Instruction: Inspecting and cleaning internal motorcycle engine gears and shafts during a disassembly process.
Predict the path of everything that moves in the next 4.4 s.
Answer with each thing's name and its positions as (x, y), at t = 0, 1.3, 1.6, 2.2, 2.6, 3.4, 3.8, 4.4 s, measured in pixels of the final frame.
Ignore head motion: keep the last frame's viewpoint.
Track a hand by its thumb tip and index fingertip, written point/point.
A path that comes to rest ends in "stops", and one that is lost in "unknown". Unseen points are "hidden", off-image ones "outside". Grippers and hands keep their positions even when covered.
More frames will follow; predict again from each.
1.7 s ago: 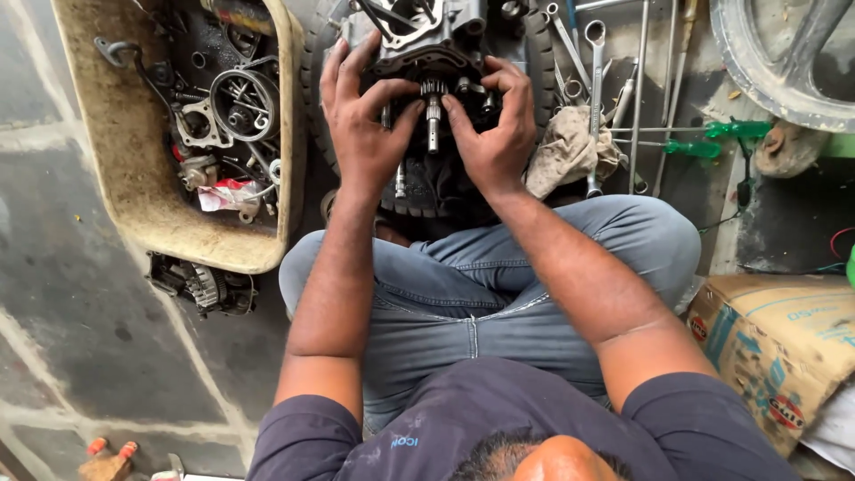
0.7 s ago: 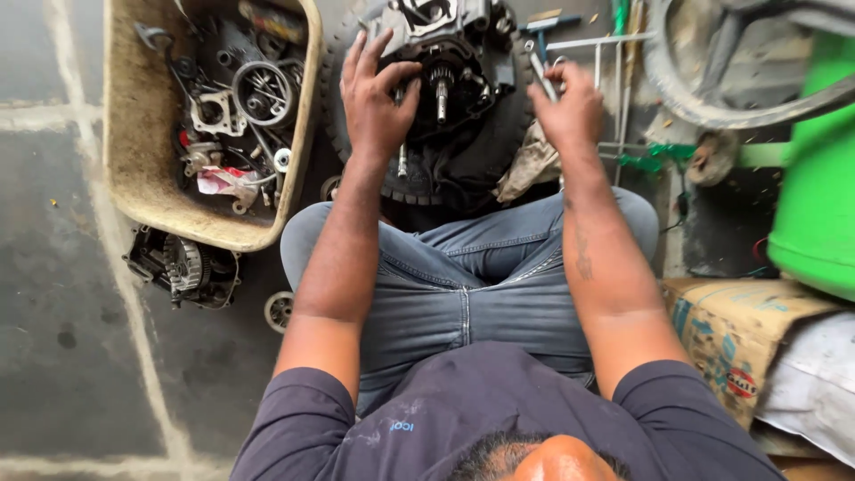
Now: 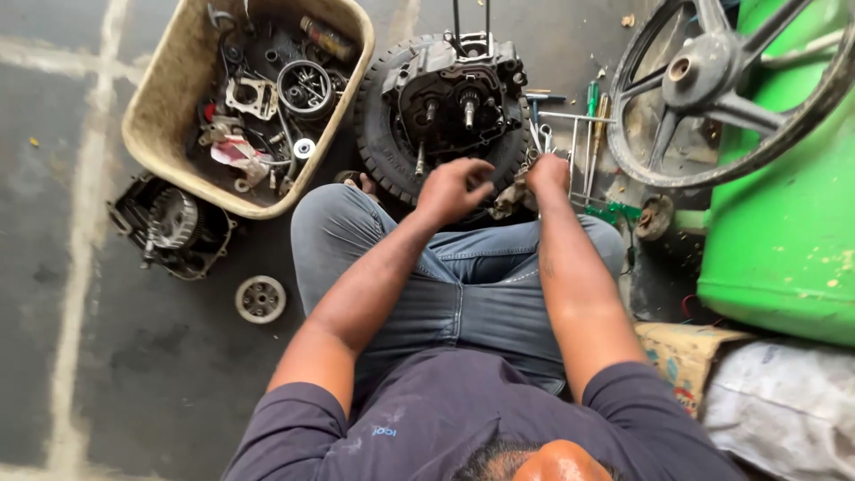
dirty beige rag: (514, 195) (544, 165) (544, 163) (532, 145) (527, 164) (486, 123) stops
left hand: (490, 188)/(491, 170) (520, 149)/(528, 130) (522, 145)/(525, 129) (534, 141)/(533, 157) (487, 139)/(482, 131) (451, 77)/(442, 72) (452, 81)/(448, 75) (451, 84)/(447, 76)
right hand: (532, 173)/(535, 165) (535, 151)/(537, 140) (541, 145)/(542, 133) (535, 125)/(525, 128) (553, 105)/(543, 120) (504, 50)/(509, 48) (498, 59)/(499, 58) (497, 57)/(500, 56)

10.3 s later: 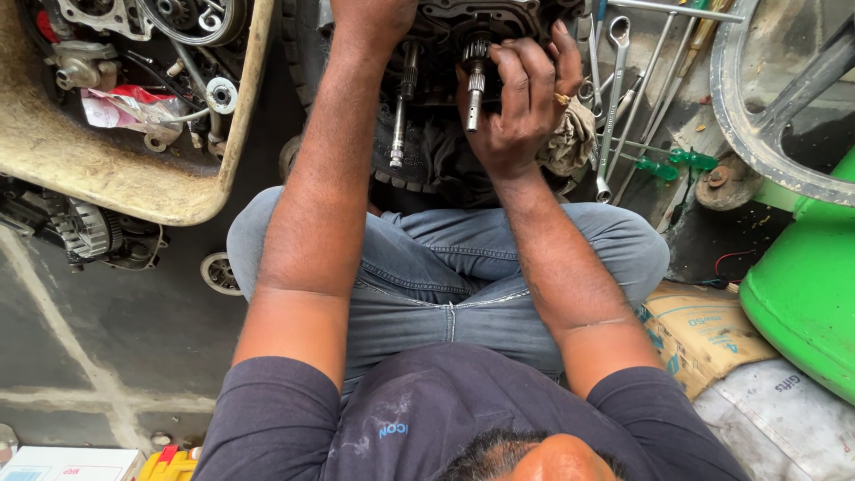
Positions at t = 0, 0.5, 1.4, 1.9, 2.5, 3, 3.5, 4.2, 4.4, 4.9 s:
dirty beige rag: (570, 139) (570, 139) (570, 139) (570, 139) (547, 100) (509, 171) (467, 233) (445, 254) (438, 284) (444, 328)
right hand: (472, 63)/(494, 52) (496, 56)/(514, 33) (492, 37)/outside (498, 33)/outside (555, 96)/(588, 65) (528, 107)/(545, 112) (461, 211)/(456, 198) (494, 196)/(494, 169) (462, 292)/(442, 246) (477, 300)/(437, 269)

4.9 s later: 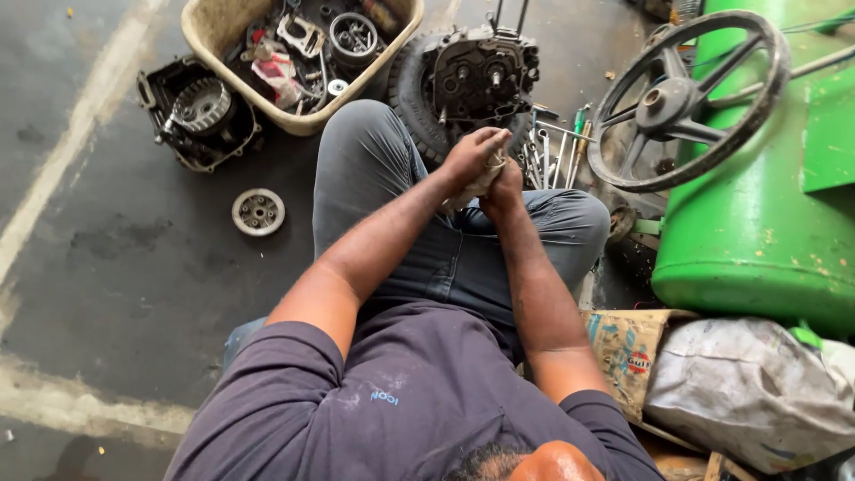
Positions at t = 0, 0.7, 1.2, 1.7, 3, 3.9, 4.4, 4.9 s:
dirty beige rag: (481, 176) (525, 140) (487, 121) (495, 129) (519, 171) (503, 155) (489, 116) (542, 87)
left hand: (502, 129)/(506, 132) (456, 90)/(517, 116) (474, 126)/(478, 107) (475, 132)/(505, 140) (458, 97)/(455, 95) (503, 130)/(501, 119) (459, 108)/(498, 126) (502, 141)/(496, 141)
right hand: (510, 140)/(480, 143) (566, 123)/(536, 115) (510, 132)/(515, 127) (500, 135)/(497, 125) (528, 169)/(545, 147) (513, 130)/(502, 126) (484, 125)/(489, 116) (552, 85)/(558, 79)

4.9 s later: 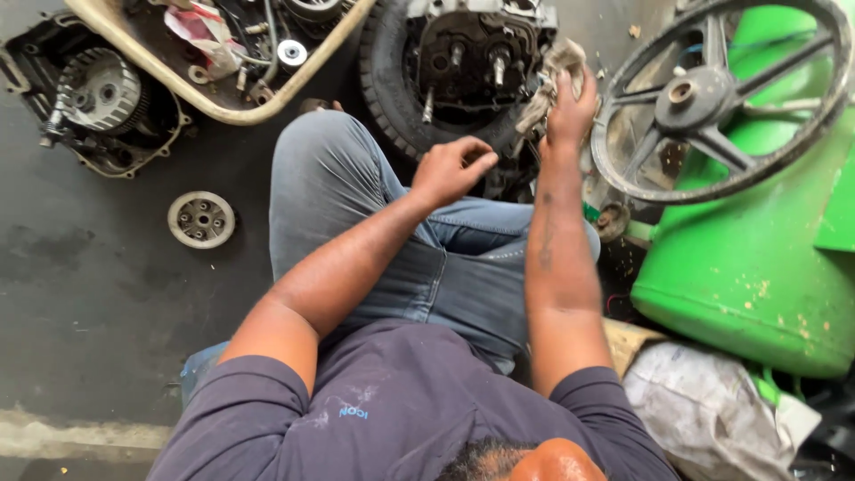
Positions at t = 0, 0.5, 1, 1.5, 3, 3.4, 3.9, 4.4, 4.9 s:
dirty beige rag: (552, 80) (502, 41) (547, 61) (425, 70) (427, 73) (463, 146) (443, 120) (466, 73) (461, 63)
left hand: (496, 158)/(489, 150) (491, 174)/(486, 169) (485, 146)/(482, 128) (431, 96)/(421, 67) (423, 89)/(410, 65) (465, 126)/(459, 120) (442, 54)/(437, 58) (448, 55)/(444, 59) (451, 54)/(448, 60)
right hand: (563, 71)/(571, 58) (514, 43)/(509, 35) (565, 47)/(570, 36) (474, 153)/(488, 119) (474, 142)/(481, 129) (474, 137)/(474, 116) (470, 102)/(471, 111) (453, 85)/(472, 62) (445, 89)/(458, 68)

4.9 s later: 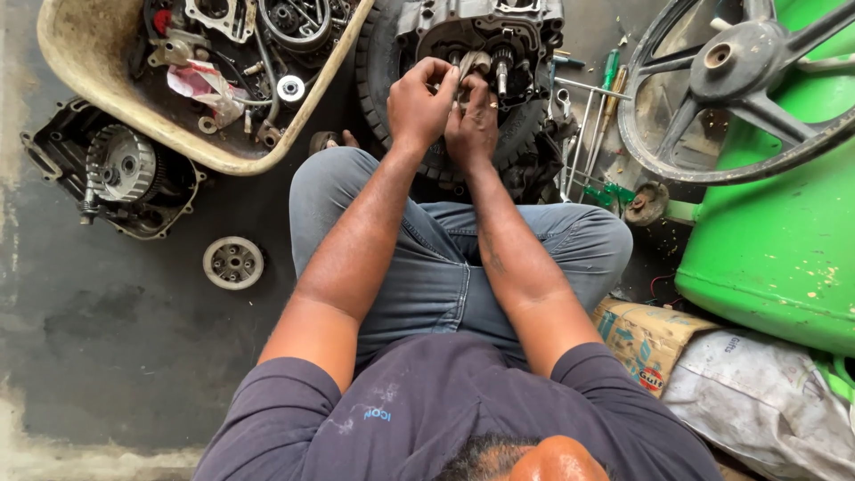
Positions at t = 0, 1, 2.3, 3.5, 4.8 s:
dirty beige rag: (468, 72) (468, 70) (509, 131) (603, 164) (519, 155)
left hand: (453, 72)/(451, 76) (452, 68)/(450, 71) (446, 62)/(444, 65) (438, 79)/(428, 82) (427, 88)/(431, 117)
right hand: (454, 101)/(465, 78) (461, 105)/(463, 80) (526, 135)/(532, 128) (673, 101)/(645, 127) outside

